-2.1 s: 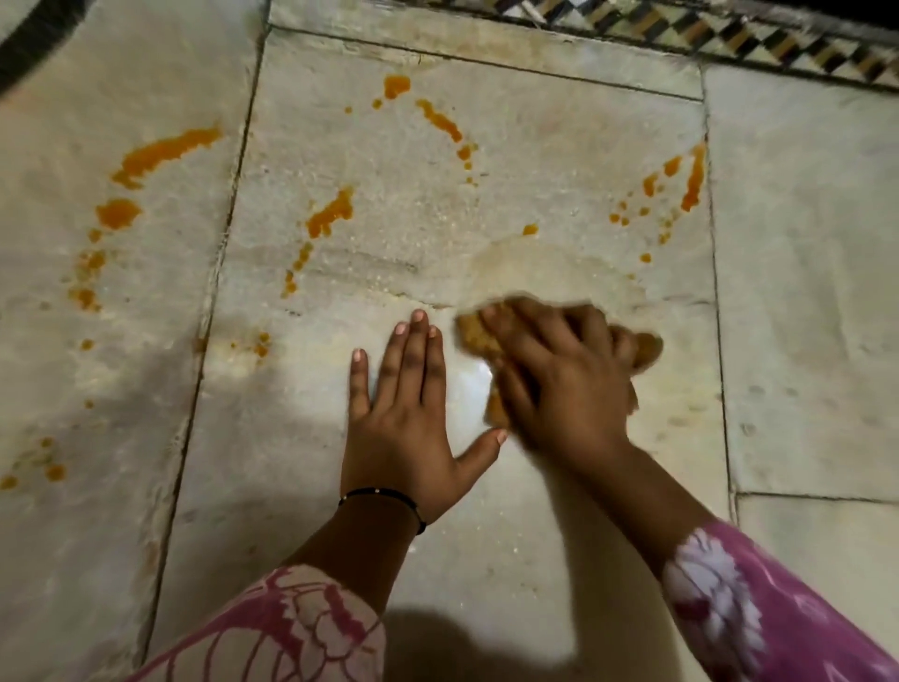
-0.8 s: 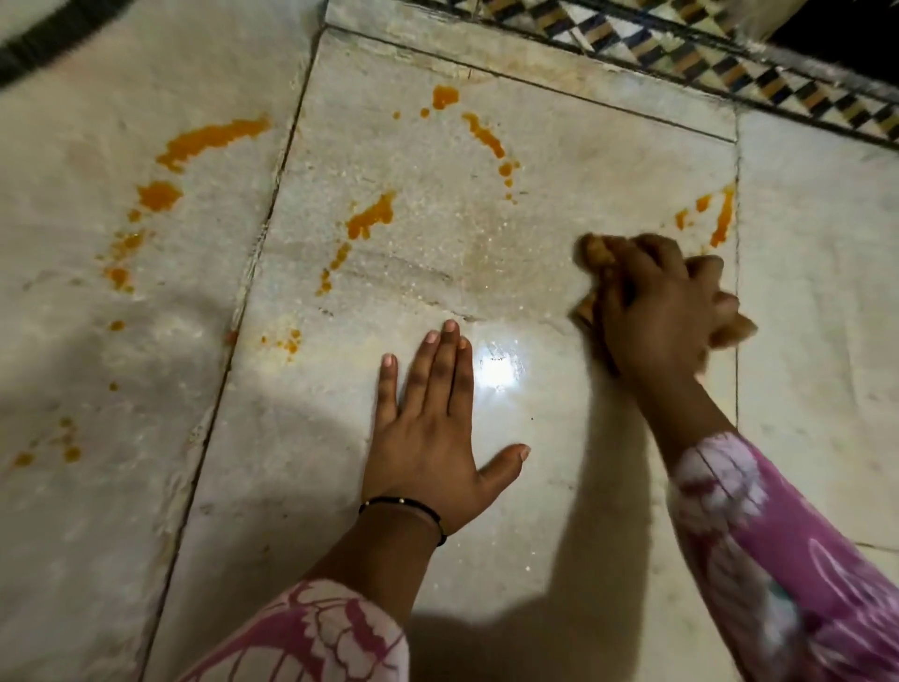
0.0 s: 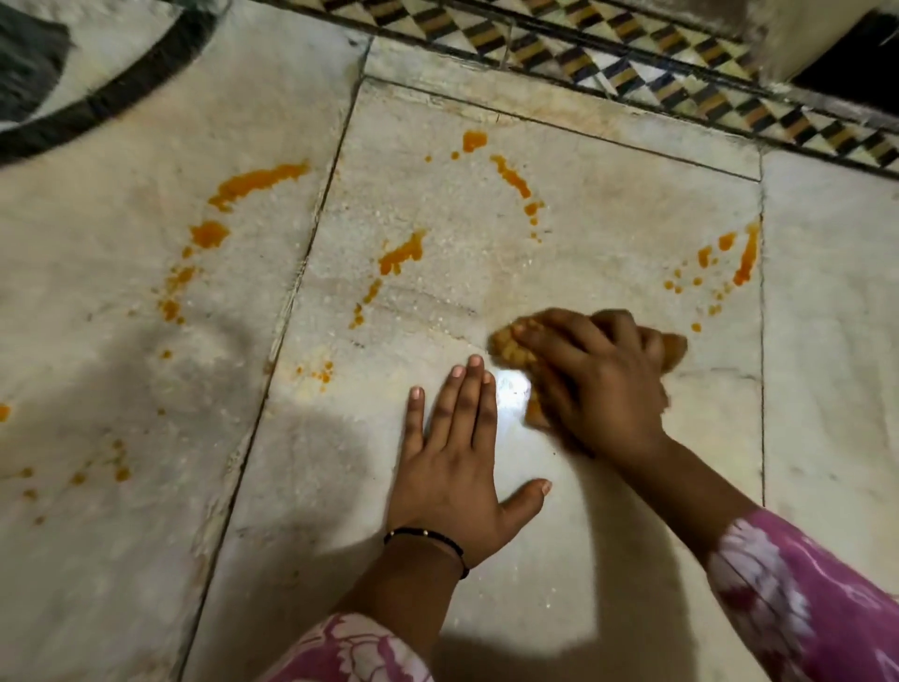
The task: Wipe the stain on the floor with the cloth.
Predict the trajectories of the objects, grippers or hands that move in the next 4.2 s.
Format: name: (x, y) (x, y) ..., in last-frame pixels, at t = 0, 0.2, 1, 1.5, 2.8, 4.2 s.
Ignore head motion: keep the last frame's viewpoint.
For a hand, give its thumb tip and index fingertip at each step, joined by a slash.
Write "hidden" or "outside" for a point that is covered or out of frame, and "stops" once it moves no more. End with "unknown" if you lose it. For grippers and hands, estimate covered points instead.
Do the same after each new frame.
brown patterned cloth: (583, 368) (620, 322) (564, 371) (624, 451) (747, 392) (767, 436)
left hand: (543, 473)/(484, 375) (543, 471)/(482, 373) (540, 471)/(479, 371) (539, 471)/(482, 368) (571, 444)/(509, 366) (630, 416)/(582, 323)
right hand: (537, 358)/(525, 322) (570, 296)/(561, 264) (521, 354)/(504, 318) (561, 434)/(553, 386) (685, 386)/(721, 300) (745, 419)/(741, 352)

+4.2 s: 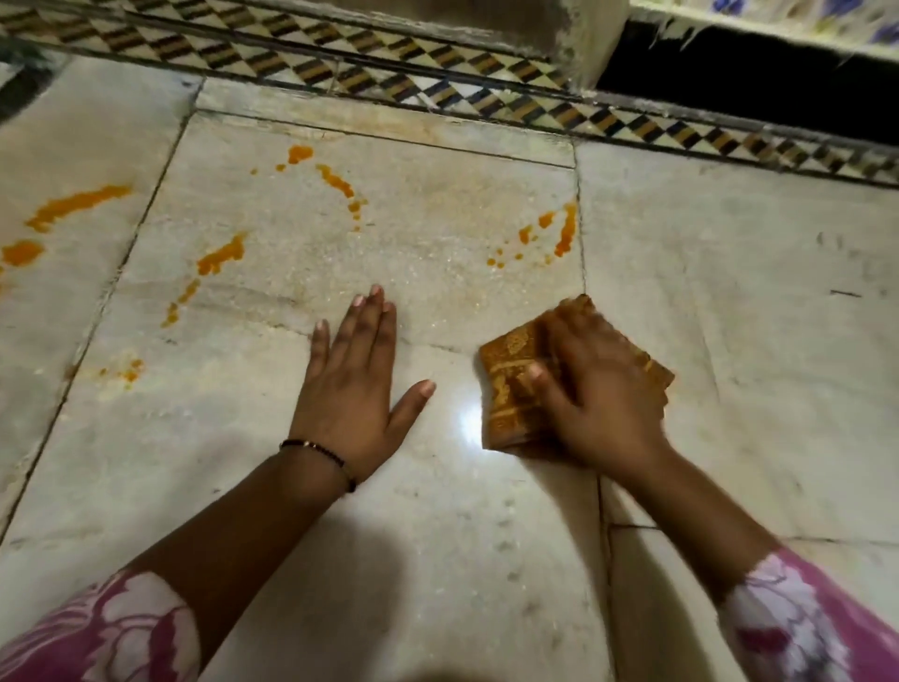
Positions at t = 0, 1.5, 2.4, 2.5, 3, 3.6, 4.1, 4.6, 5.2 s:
brown patterned cloth: (569, 380) (571, 304) (523, 195) (480, 207) (538, 201) (514, 198) (566, 274) (560, 316) (545, 355)
left hand: (429, 374)/(386, 295) (436, 347)/(390, 287) (438, 344)/(376, 275) (437, 344)/(363, 276) (436, 345)/(360, 277) (432, 342)/(360, 277) (443, 345)/(359, 269) (438, 339)/(364, 273) (431, 334)/(369, 274)
right hand: (532, 361)/(547, 308) (523, 328)/(510, 287) (464, 190)/(470, 157) (419, 222)/(418, 187) (485, 206)/(487, 169) (472, 204)/(459, 168) (522, 297)/(515, 241) (509, 336)/(507, 286) (506, 400)/(480, 350)

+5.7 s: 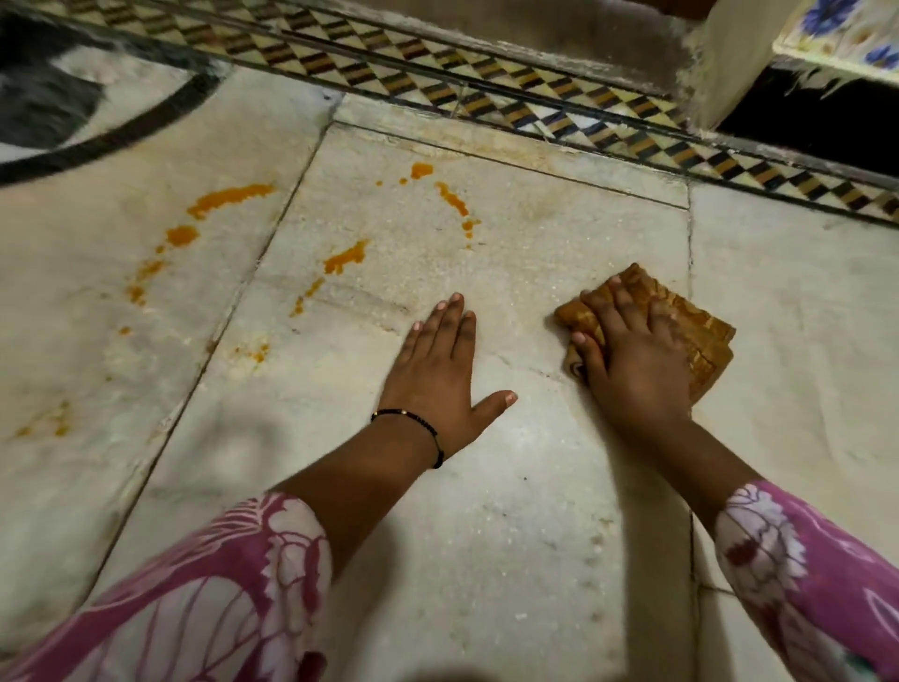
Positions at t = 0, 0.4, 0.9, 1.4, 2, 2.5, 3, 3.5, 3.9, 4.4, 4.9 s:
brown patterned cloth: (646, 335) (379, 477) (213, 542) (108, 572) (67, 558) (100, 436) outside outside outside outside outside
left hand: (516, 381)/(468, 297) outside/(96, 352) outside outside outside outside outside outside outside outside outside
right hand: (579, 330)/(587, 292) (393, 572)/(298, 498) outside/(185, 583) outside/(130, 518) outside/(25, 552) (50, 495)/(74, 421) outside outside outside outside outside

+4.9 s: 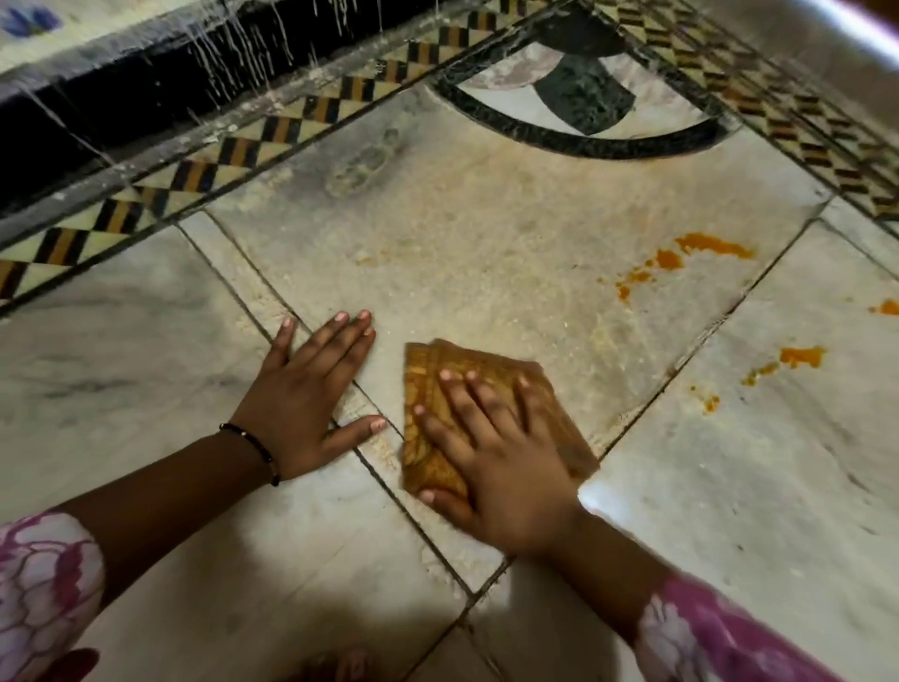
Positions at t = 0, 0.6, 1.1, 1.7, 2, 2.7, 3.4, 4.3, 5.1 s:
brown patterned cloth: (489, 419) (488, 418) (560, 436) (555, 405) (394, 376) (373, 296) (415, 253) (533, 261) (508, 297)
left hand: (384, 413)/(368, 336) (389, 413)/(368, 334) (385, 417)/(368, 336) (373, 373)/(342, 299) (304, 316)/(279, 272) (291, 307)/(284, 283) (360, 363)/(301, 283) (429, 364)/(407, 282) (425, 360)/(412, 285)
right hand: (425, 487)/(425, 412) (420, 458)/(437, 401) (486, 476)/(511, 413) (480, 434)/(508, 372) (335, 428)/(339, 362) (318, 319)/(312, 272) (385, 253)/(383, 219) (492, 284)/(496, 233) (472, 332)/(471, 279)

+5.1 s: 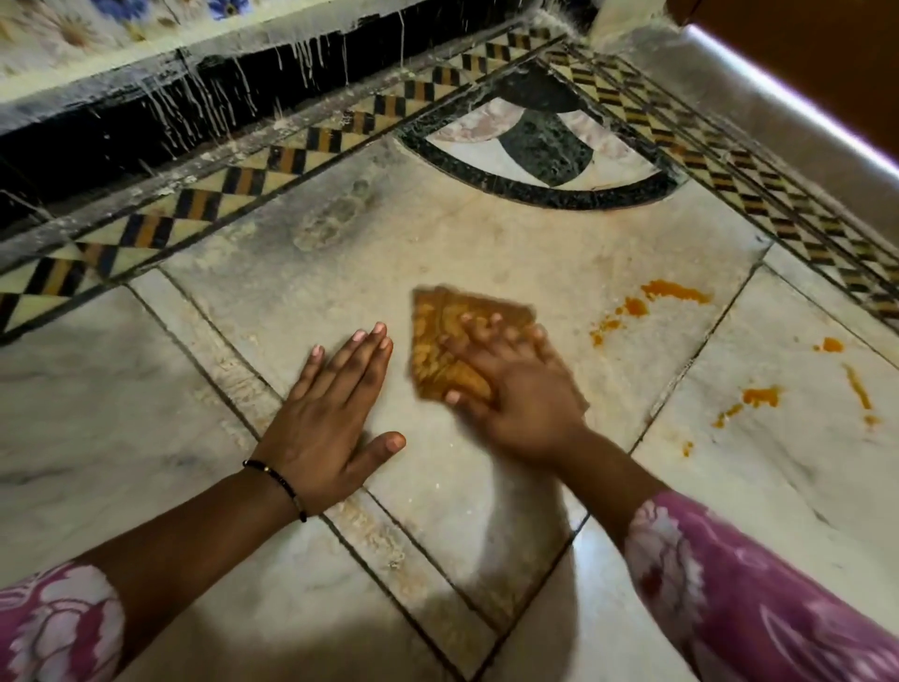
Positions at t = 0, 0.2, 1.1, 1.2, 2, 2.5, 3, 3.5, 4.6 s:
brown patterned cloth: (487, 352) (530, 397) (524, 332) (503, 389) (508, 342) (470, 303) (549, 352) (616, 409) (629, 513)
left hand: (407, 425)/(389, 344) (409, 426)/(392, 346) (395, 417)/(370, 344) (399, 416)/(365, 336) (396, 407)/(345, 327) (408, 416)/(360, 339) (409, 418)/(364, 340) (400, 432)/(365, 338) (582, 469)/(561, 391)
right hand: (453, 390)/(449, 333) (483, 440)/(486, 377) (478, 361)/(480, 313) (479, 443)/(463, 387) (487, 397)/(467, 325) (428, 348)/(428, 289) (493, 368)/(503, 312) (582, 428)/(567, 373) (615, 594)/(574, 538)

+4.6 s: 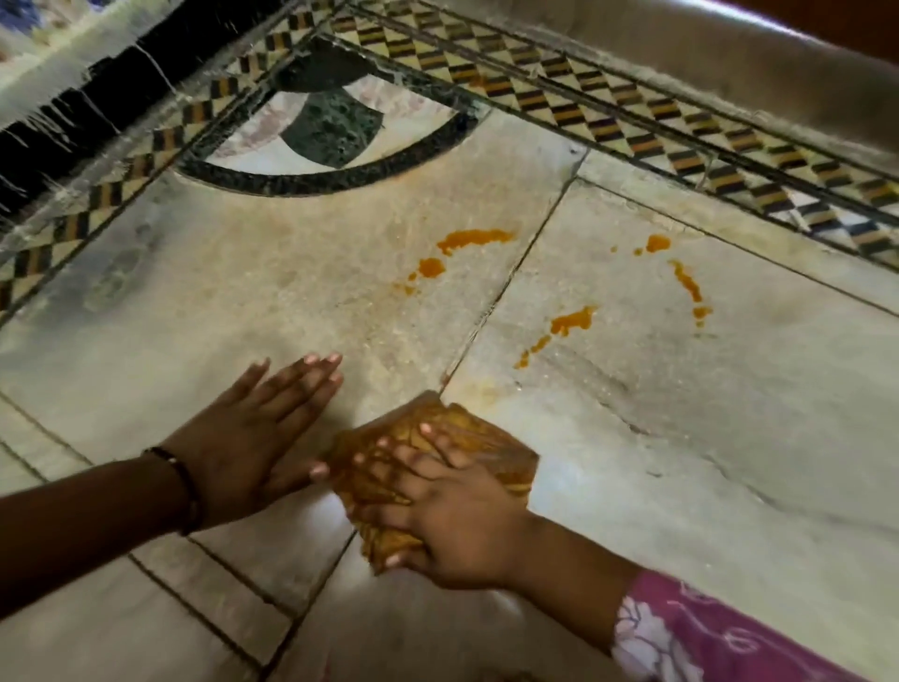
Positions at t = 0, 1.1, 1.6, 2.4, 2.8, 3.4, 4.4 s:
brown patterned cloth: (433, 475) (621, 466) (416, 310) (566, 307) (654, 335) (666, 341) (534, 277)
left hand: (331, 454)/(333, 379) (387, 401)/(349, 358) (388, 396)/(345, 358) (477, 411)/(410, 327) stops
right hand: (398, 560)/(382, 512) (591, 536)/(555, 470) (374, 342)/(359, 301) (507, 312)/(520, 271) (600, 330)/(607, 294) (617, 345)/(614, 305) (497, 290)/(483, 258)

